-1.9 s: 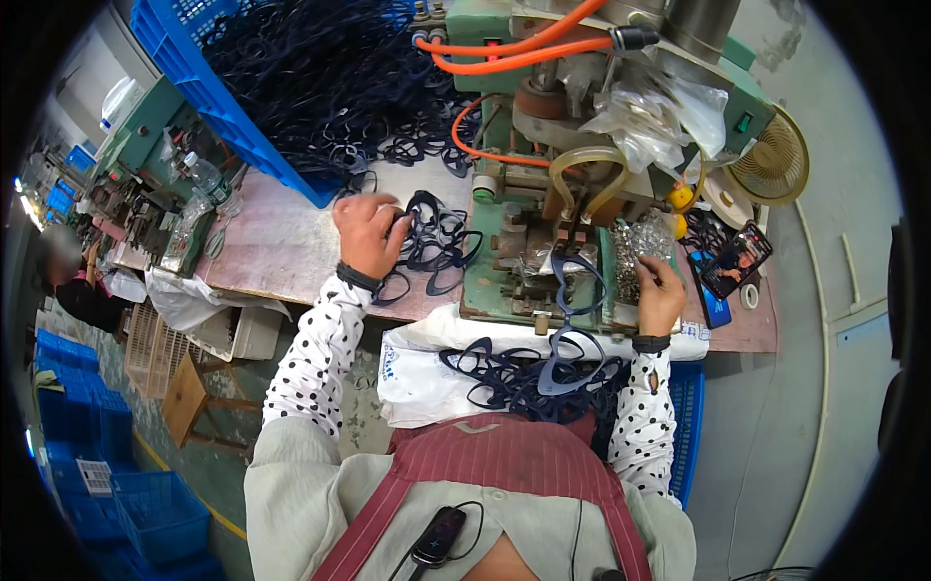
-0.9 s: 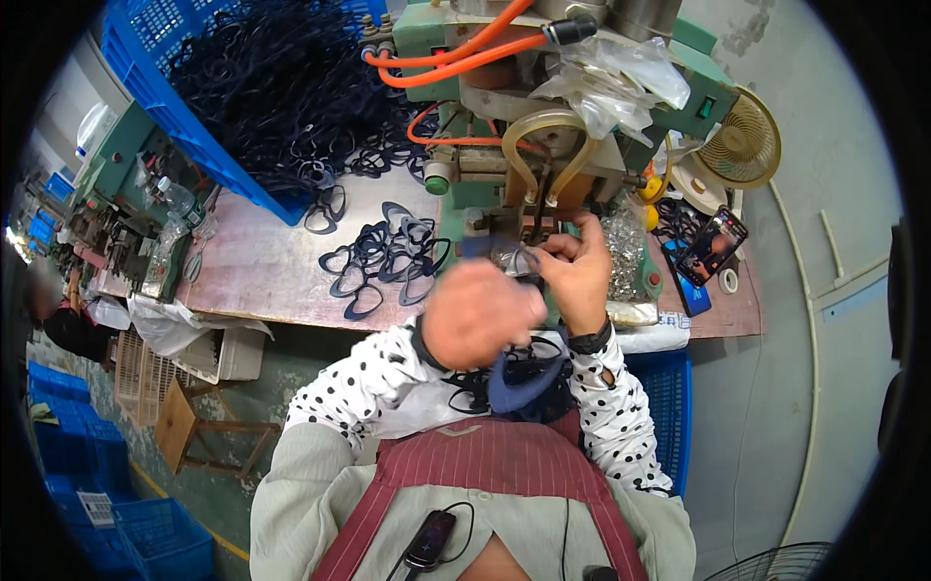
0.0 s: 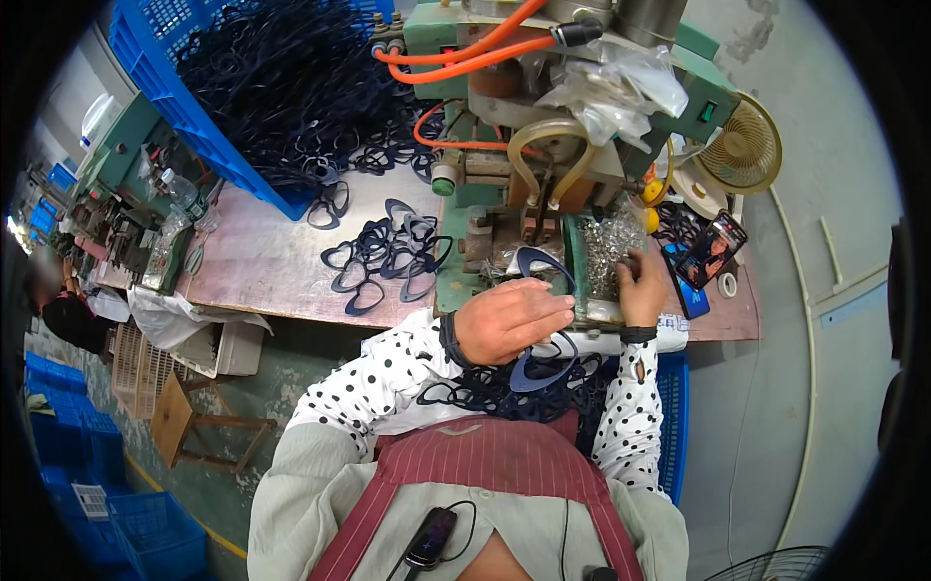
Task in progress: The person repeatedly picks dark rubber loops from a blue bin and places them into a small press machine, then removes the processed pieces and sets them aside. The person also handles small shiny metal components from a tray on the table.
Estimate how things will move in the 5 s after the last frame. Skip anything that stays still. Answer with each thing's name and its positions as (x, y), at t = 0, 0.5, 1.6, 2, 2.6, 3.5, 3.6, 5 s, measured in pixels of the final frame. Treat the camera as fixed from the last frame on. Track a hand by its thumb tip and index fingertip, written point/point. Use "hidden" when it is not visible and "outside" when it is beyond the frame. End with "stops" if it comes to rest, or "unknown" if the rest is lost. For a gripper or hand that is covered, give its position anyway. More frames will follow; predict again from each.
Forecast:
navy cat-eye glasses frame: hidden hidden (417, 252) (475, 316) (538, 319) (531, 323) (531, 323) (533, 384)
left hand: (542, 335)/(568, 314) (462, 288)/(442, 250) (426, 288)/(432, 279) (470, 350)/(479, 341) (525, 354)/(538, 346) (508, 336)/(509, 315) (508, 334)/(509, 316) (515, 373)/(518, 373)
right hand: (619, 267)/(629, 256) (622, 261)/(623, 260) (559, 263)/(565, 240) (534, 247)/(560, 220) (629, 257)/(641, 244) (620, 265)/(625, 264) (621, 265)/(625, 263) (545, 249)/(570, 212)

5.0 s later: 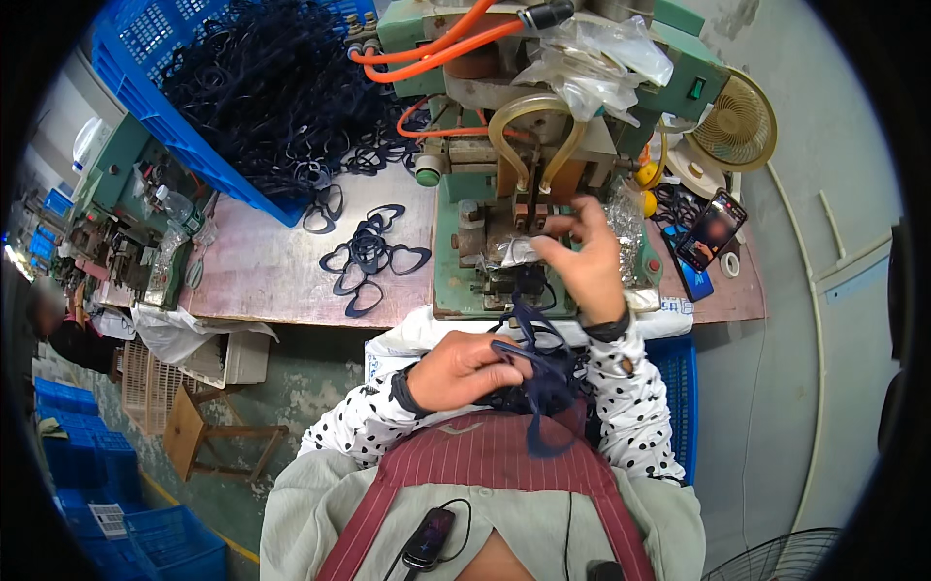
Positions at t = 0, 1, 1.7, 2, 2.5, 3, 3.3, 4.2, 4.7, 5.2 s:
navy cat-eye glasses frame: (535, 378) (542, 306) (535, 314) (542, 314) (542, 314) (542, 314) hidden hidden hidden hidden
navy cat-eye glasses frame: hidden hidden hidden hidden hidden (340, 229) (368, 250) (435, 193) (536, 319) (538, 314)
left hand: (515, 368)/(520, 367) (539, 272)/(542, 291) (534, 303)/(534, 321) (461, 345)/(464, 345) (391, 249)/(383, 225) (348, 236)/(345, 231) (376, 255)/(375, 249) (437, 184)/(444, 176) (534, 296)/(550, 296) (541, 289)/(551, 290)
right hand: (541, 239)/(564, 200) (640, 249)/(651, 237) (601, 270)/(622, 244) (620, 255)/(625, 250) (626, 253)/(629, 247) (638, 251)/(640, 246) (633, 250)/(634, 245) (533, 239)/(560, 219) (594, 229)/(610, 208) (631, 268)/(644, 258)

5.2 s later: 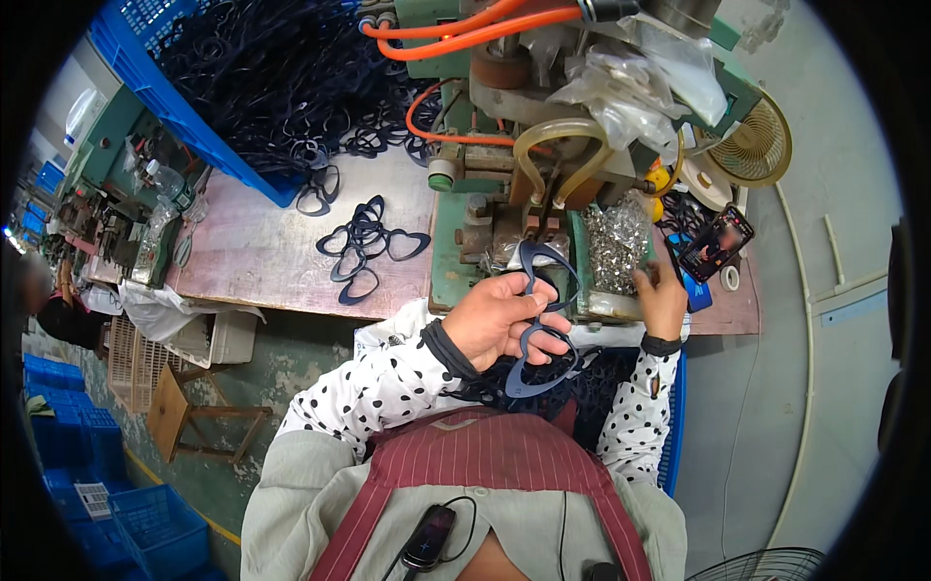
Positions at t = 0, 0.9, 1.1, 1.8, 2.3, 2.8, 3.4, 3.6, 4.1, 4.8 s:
navy cat-eye glasses frame: (352, 227) (350, 219) (353, 202) (507, 328) (450, 288) (437, 159) (545, 320) stops
navy cat-eye glasses frame: (387, 238) (387, 238) (387, 238) (387, 238) (387, 238) (387, 238) (387, 238) (387, 238) (387, 238) (393, 219)
left hand: (544, 295)/(554, 296) (362, 219)/(344, 217) (360, 208)/(354, 203) (513, 344)/(532, 325) (456, 276)/(459, 250) (450, 173)/(459, 160) (536, 331)/(572, 318) (535, 333)/(572, 317) (514, 331)/(542, 317) (392, 227)/(362, 207)
right hand: (633, 275)/(646, 267) (627, 264)/(629, 256) (617, 259)/(619, 248) (559, 255)/(568, 233) (553, 246)/(571, 222) (542, 242)/(577, 213) (634, 246)/(651, 232) (638, 266)/(649, 258) (619, 267)/(630, 264) (637, 263)/(641, 255)

